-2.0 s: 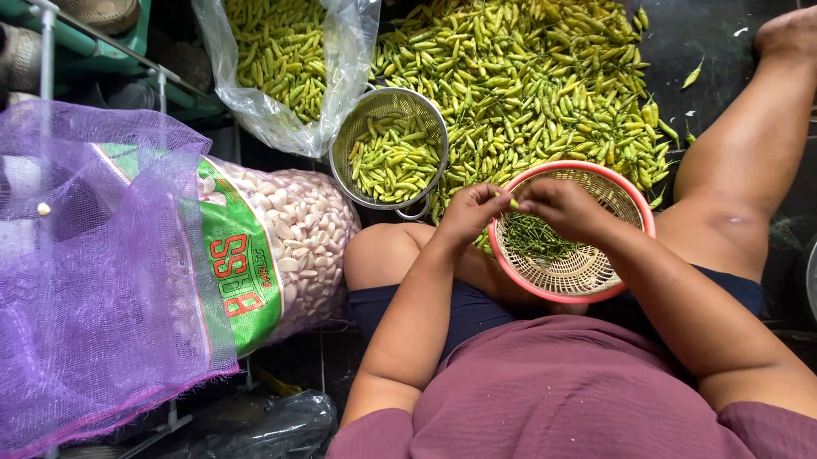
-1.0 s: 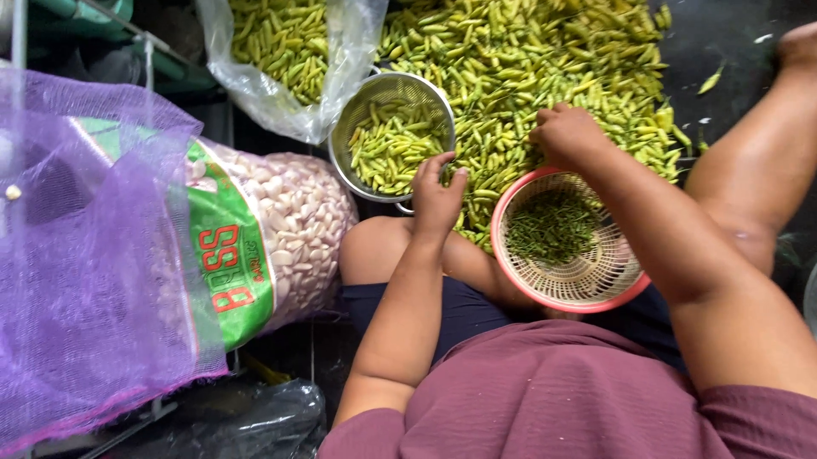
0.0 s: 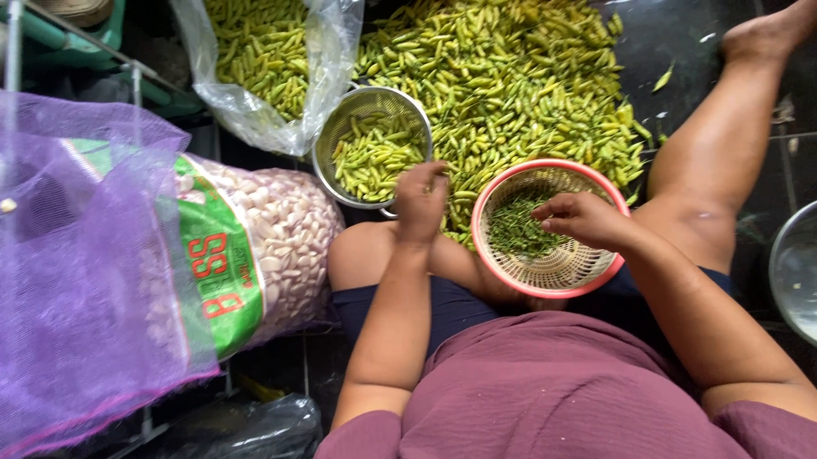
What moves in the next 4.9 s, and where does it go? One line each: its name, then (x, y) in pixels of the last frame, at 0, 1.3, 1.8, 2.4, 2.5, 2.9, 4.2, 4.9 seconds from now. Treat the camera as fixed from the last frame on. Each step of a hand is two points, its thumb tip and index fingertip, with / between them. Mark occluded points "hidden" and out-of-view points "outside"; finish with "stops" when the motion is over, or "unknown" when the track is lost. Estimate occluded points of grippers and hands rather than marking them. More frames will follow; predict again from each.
green chili pepper: hidden hidden hidden (467, 149) (471, 164) (499, 198) hidden hidden
left hand: (443, 176)/(447, 168) (507, 231)/(506, 216) (421, 171)/(406, 151) (441, 175)/(434, 158) (455, 175)/(452, 160) (501, 206)/(496, 194) (413, 167)/(393, 149) (449, 178)/(440, 163)
right hand: (548, 232)/(536, 222) (525, 222)/(522, 227) (487, 159)/(488, 145) (464, 151)/(466, 149) (473, 168)/(472, 167) (507, 195)/(505, 197) (534, 212)/(536, 210) (503, 134)/(502, 129)

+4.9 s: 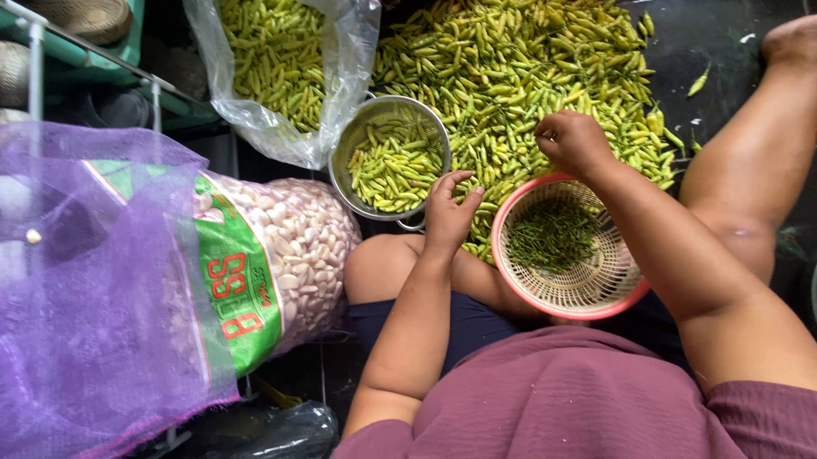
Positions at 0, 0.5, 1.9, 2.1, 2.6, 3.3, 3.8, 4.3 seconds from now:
green chili pepper: (541, 135) (527, 196) hidden hidden hidden hidden hidden hidden
green chili pepper: hidden hidden (542, 208) (441, 192) hidden hidden hidden hidden
left hand: (482, 191)/(472, 174) (525, 202)/(519, 181) (550, 215)/(542, 201) (463, 170)/(448, 162) (459, 193)/(443, 174) (509, 203)/(507, 196) (434, 166)/(398, 145) (482, 185)/(472, 169)
right hand: (540, 141)/(539, 135) (538, 199)/(536, 189) (550, 235)/(549, 238) (572, 214)/(572, 212) (576, 157)/(574, 151) (527, 219)/(526, 219) (584, 155)/(581, 144) (574, 146)/(575, 142)

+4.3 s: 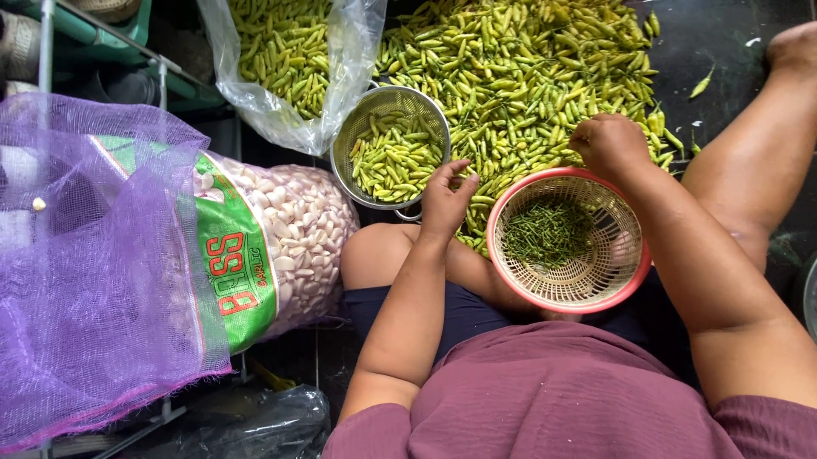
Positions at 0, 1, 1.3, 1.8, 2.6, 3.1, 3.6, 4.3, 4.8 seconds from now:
green chili pepper: hidden hidden hidden (514, 182) (520, 200) (507, 206) (523, 220) hidden hidden
left hand: (480, 178)/(470, 162) (454, 168)/(442, 149) (466, 179)/(456, 163) (509, 195)/(503, 174) (512, 190)/(513, 192) (532, 215)/(524, 202) (549, 230)/(545, 214) (534, 208)/(534, 201) (508, 199)/(507, 196)
right hand: (574, 145)/(576, 141) (569, 156)/(566, 148) (555, 153)/(556, 146) (525, 191)/(520, 189) (530, 213)/(532, 211) (535, 207)/(537, 202) (565, 215)/(563, 219) (573, 225)/(569, 217) (537, 243)/(540, 244)

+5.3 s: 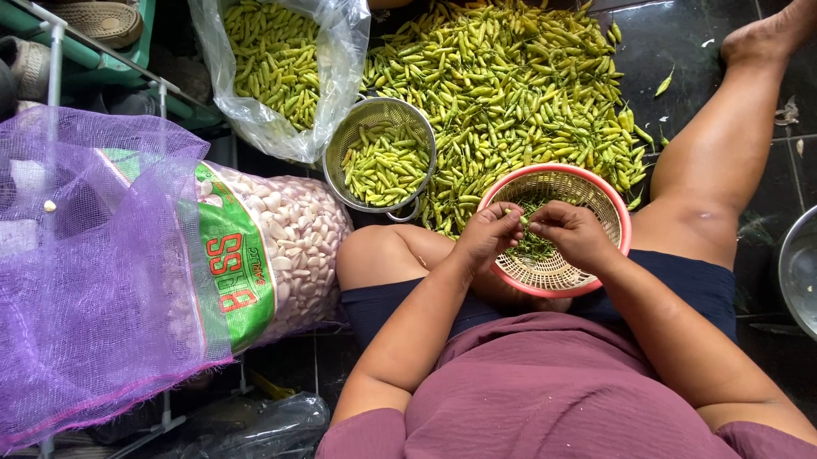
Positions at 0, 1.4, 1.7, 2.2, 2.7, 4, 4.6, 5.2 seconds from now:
green chili pepper: hidden hidden hidden (480, 198) (507, 214) hidden hidden hidden
green chili pepper: hidden hidden hidden hidden hidden (539, 136) (503, 205) hidden
left hand: (518, 209)/(519, 208) (465, 186)/(464, 179) (468, 190)/(467, 183) (494, 201)/(482, 183) (508, 220)/(502, 211) (460, 195)/(452, 181) (511, 208)/(509, 199) (450, 194)/(435, 173)
right hand: (532, 230)/(529, 228) (473, 112)/(461, 105) (524, 157)/(514, 155) (503, 199)/(503, 198) (517, 217)/(516, 211) (538, 137)/(540, 140) (526, 223)/(537, 235) (515, 131)/(529, 122)

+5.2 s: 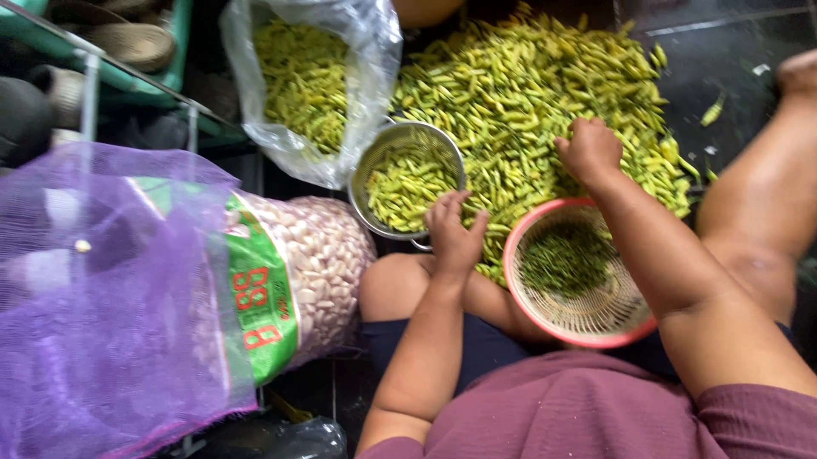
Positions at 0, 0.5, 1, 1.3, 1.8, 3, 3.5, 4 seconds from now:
green chili pepper: hidden hidden hidden (516, 208) (547, 233) (554, 240) hidden hidden
left hand: (486, 216)/(470, 194) (509, 222)/(499, 206) (510, 224)/(503, 211) (508, 212)/(501, 196) (543, 239)/(538, 218) (547, 240)/(540, 234) (426, 198)/(402, 178) (462, 206)/(455, 194)
right hand: (557, 142)/(574, 133) (561, 144)/(565, 137) (559, 150)/(561, 142) (523, 220)/(522, 198) (541, 255)/(549, 226) (554, 266)/(553, 266) (582, 266)/(590, 262) (572, 163)/(580, 163)

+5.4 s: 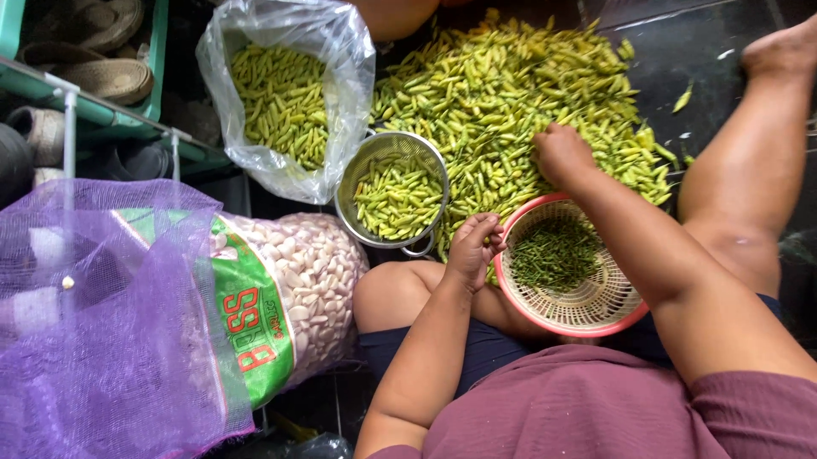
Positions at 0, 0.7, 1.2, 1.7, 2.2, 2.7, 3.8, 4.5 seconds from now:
green chili pepper: hidden hidden hidden (541, 180) (509, 235) (476, 239) hidden hidden
green chili pepper: hidden hidden hidden hidden hidden hidden (522, 239) (531, 266)
left hand: (493, 217)/(495, 217) (557, 278)/(554, 266) (454, 213)/(433, 195) (504, 227)/(482, 203) (499, 224)/(506, 221) (477, 215)/(483, 212) (507, 228)/(486, 202) (536, 278)/(530, 224)
right hand: (533, 155)/(537, 148) (565, 257)/(567, 262) (589, 174)/(596, 164) (550, 192)/(544, 184) (566, 267)/(565, 271) (554, 161)/(550, 157) (540, 257)/(536, 247) (555, 272)/(551, 274)

